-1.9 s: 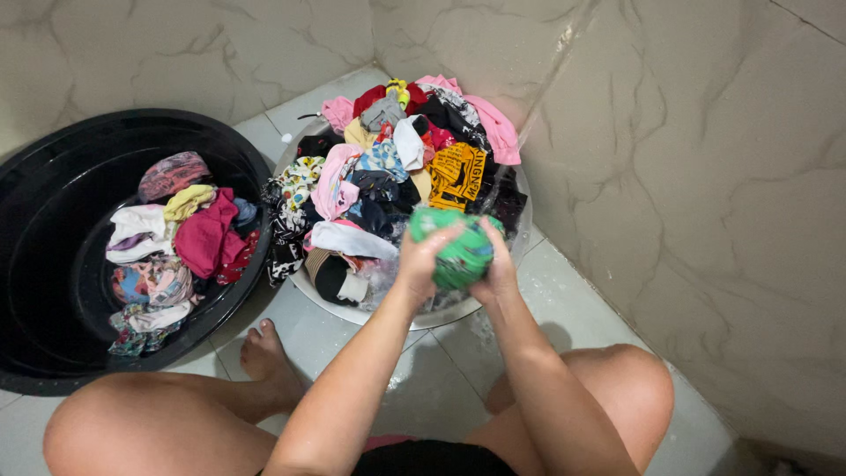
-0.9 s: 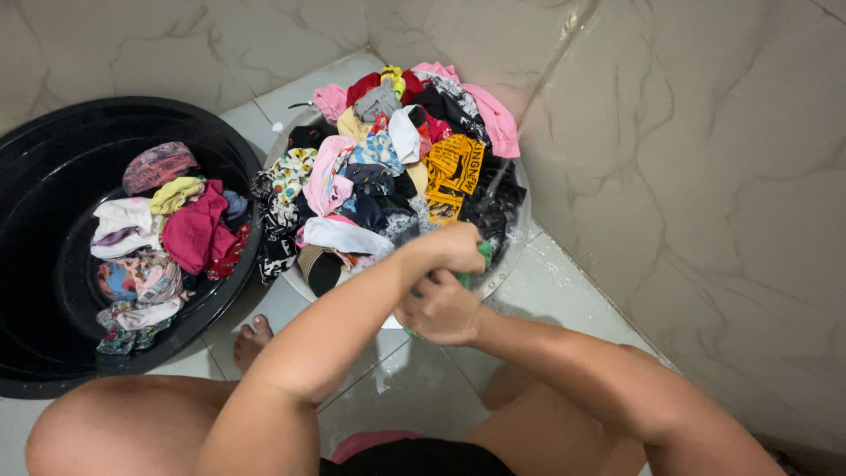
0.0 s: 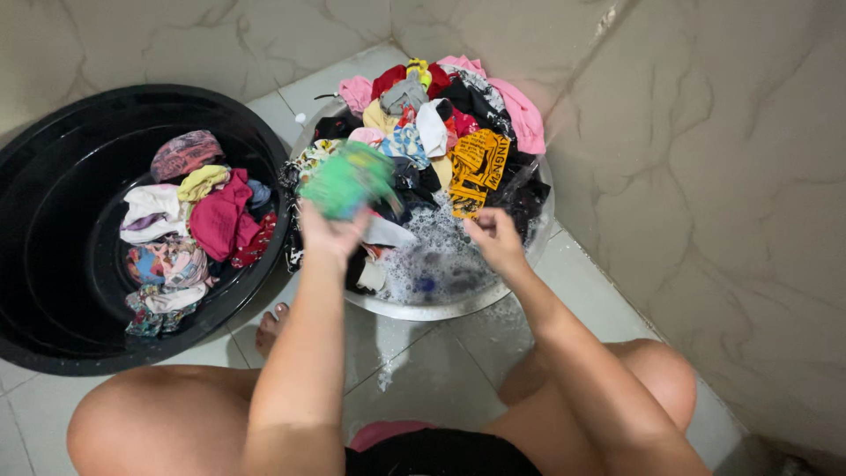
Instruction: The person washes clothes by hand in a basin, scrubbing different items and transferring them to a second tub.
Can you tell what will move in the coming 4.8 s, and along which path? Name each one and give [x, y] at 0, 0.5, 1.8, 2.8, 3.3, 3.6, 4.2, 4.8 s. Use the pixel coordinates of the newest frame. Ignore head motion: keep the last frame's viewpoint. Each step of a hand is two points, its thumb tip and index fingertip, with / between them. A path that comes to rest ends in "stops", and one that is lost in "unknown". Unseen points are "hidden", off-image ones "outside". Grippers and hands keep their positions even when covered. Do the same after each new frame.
green patterned garment: [346, 181] [251, 185] stops
black garment: hidden [480, 281] [470, 216] [444, 274] [422, 242] [444, 247] [440, 260] [444, 246]
left hand: [304, 185]/[336, 172] [413, 257]/[411, 254] [426, 240]/[413, 221] [430, 304]/[418, 289] [399, 253]/[397, 241] [412, 235]/[427, 229] [414, 220]/[403, 236] [404, 187]/[440, 188]
right hand: [467, 223]/[477, 213] [490, 260]/[489, 257] [532, 204]/[522, 166] [470, 290]/[468, 277] [454, 244]/[443, 196] [480, 240]/[493, 191] [480, 241]/[474, 230] [469, 233]/[448, 232]

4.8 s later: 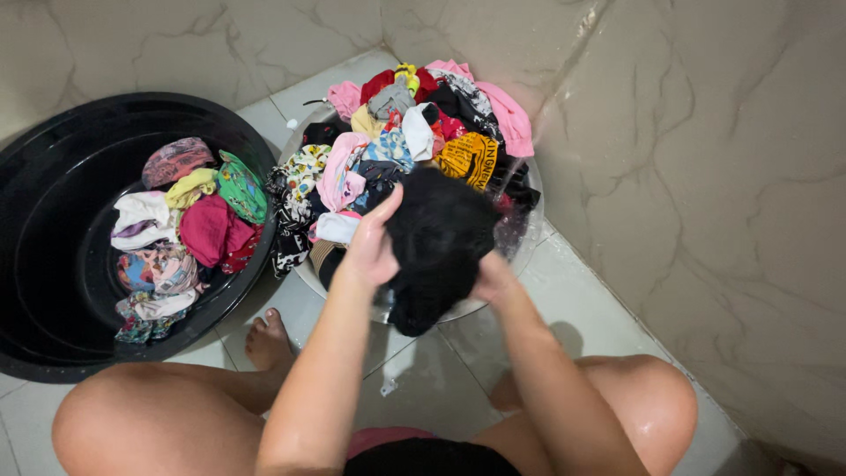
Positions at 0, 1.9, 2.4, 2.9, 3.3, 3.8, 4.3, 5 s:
black garment: [435, 245] [430, 290] [446, 251] [477, 241] [443, 239] [433, 233] [459, 253] [436, 269]
left hand: [391, 187]/[428, 187] [413, 288]/[422, 294] [416, 286]/[405, 286] [445, 217]/[444, 211] [386, 224]/[404, 240] [440, 199]/[427, 193] [446, 236]/[452, 220] [471, 256]/[455, 256]
right hand: [460, 231]/[440, 230] [464, 255]/[459, 251] [511, 237]/[522, 239] [450, 262]/[485, 228] [466, 225]/[450, 221] [445, 275]/[445, 245] [495, 237]/[471, 204] [411, 327]/[415, 317]

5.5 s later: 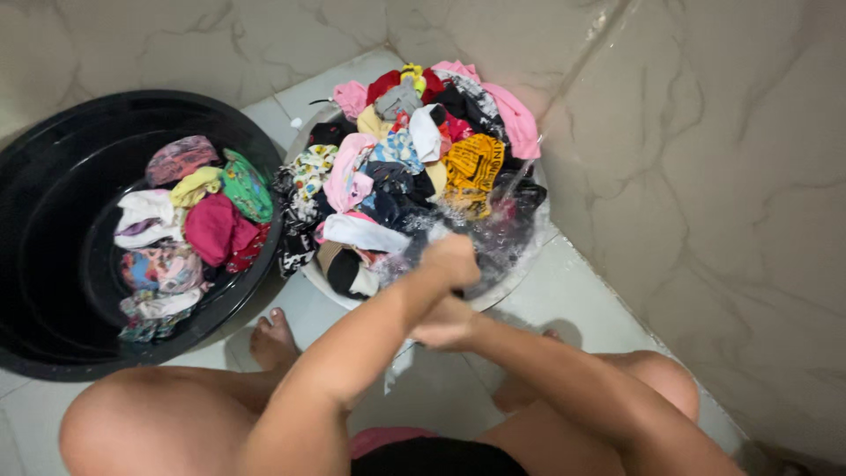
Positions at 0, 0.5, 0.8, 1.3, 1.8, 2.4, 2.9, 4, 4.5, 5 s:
black garment: [456, 291] [367, 198] [174, 200] [190, 234] stops
royal blue garment: hidden [428, 279] [428, 279] [444, 283] [421, 289] [434, 246] [440, 264] [448, 250] [448, 275] [471, 236]
left hand: [465, 269]/[462, 262] [323, 212]/[348, 196] [191, 239]/[259, 212] [402, 257]/[409, 261] [431, 256]/[432, 253] [398, 241]/[381, 228] [423, 311]/[419, 300] [404, 211]/[390, 204] [436, 242]/[446, 248] [415, 251]/[414, 247]
right hand: [416, 331]/[389, 315] [484, 184]/[465, 184] [452, 265]/[453, 255] [459, 273]/[469, 278] [398, 283]/[413, 278] [517, 216]/[514, 214] [457, 304]/[459, 288] [477, 221]/[459, 223] [451, 234]/[460, 245] [486, 264]/[497, 242]

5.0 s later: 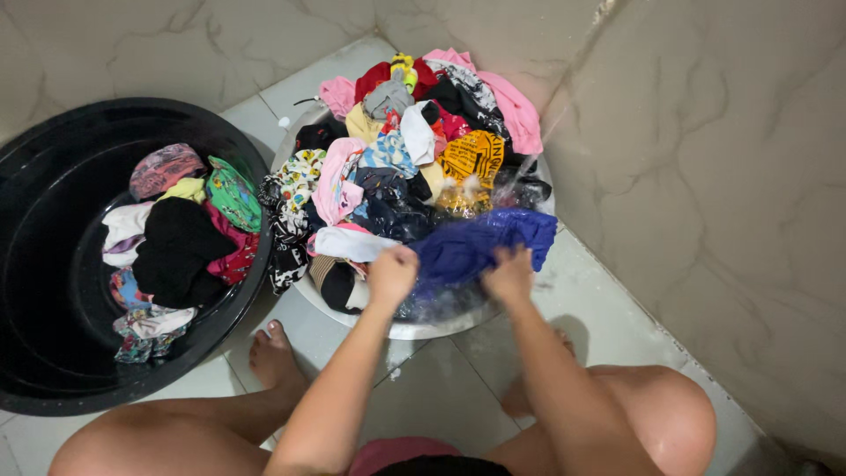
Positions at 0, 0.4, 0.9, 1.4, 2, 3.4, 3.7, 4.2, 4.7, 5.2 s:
royal blue garment: [469, 247] [452, 276] [441, 269] [450, 267] [445, 245] [486, 221] [464, 220] [433, 265] [464, 263] [456, 249]
left hand: [413, 260]/[412, 254] [431, 312]/[408, 287] [440, 257]/[448, 246] [447, 231]/[451, 243] [383, 261]/[385, 261] [379, 223]/[342, 191] [386, 225]/[356, 187] [438, 318]/[424, 297] [438, 310]/[423, 301] [455, 275]/[428, 209]
right hand: [487, 269]/[497, 246] [449, 315]/[451, 291] [456, 284]/[472, 251] [424, 260]/[444, 265] [469, 263]/[477, 249] [668, 196]/[641, 186] [585, 188]/[591, 178] [439, 317]/[438, 306] [552, 228]/[553, 222] [483, 234]/[467, 223]

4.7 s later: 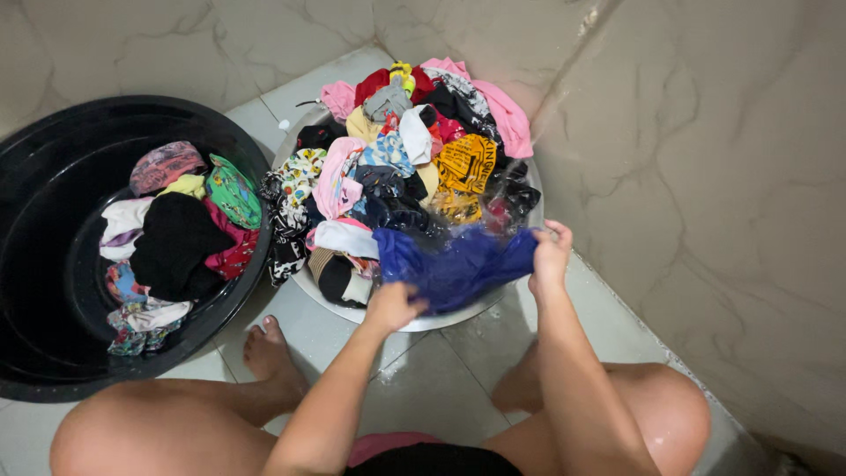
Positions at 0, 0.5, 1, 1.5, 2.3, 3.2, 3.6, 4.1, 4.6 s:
royal blue garment: [456, 264] [449, 247] [474, 234] [435, 267] [458, 237] [445, 252] [450, 255] [423, 280] [439, 314]
left hand: [431, 308]/[416, 300] [447, 271]/[422, 207] [427, 264]/[412, 243] [442, 301]/[434, 270] [423, 277]/[411, 258] [397, 223]/[432, 232] [449, 238]/[442, 223] [454, 212]/[447, 237] [468, 277]/[466, 270]
right hand: [541, 232]/[542, 226] [474, 232]/[459, 223] [542, 201]/[533, 193] [468, 281]/[486, 252] [501, 226]/[497, 199] [479, 227]/[447, 225] [502, 216]/[448, 223] [409, 309]/[417, 295] [393, 339]/[380, 330]

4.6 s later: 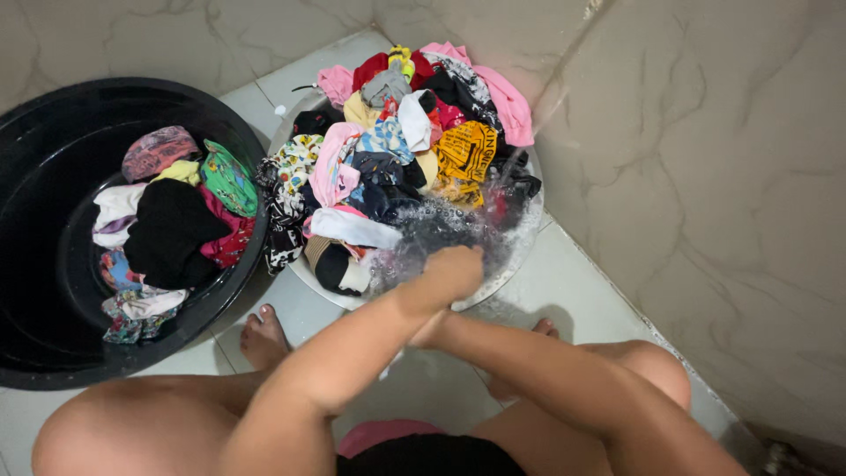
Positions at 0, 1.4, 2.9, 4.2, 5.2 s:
royal blue garment: [438, 301] [187, 237] stops
small black garment: hidden [431, 211] [441, 268] [427, 266] [435, 285]
left hand: [467, 264]/[465, 258] [424, 262]/[394, 229] [437, 295]/[401, 268] [415, 245]/[432, 247] [418, 301]/[410, 294]
right hand: [391, 326]/[378, 317] [462, 241]/[445, 224] [449, 266]/[467, 246] [414, 250]/[430, 253] [449, 295]/[448, 279]

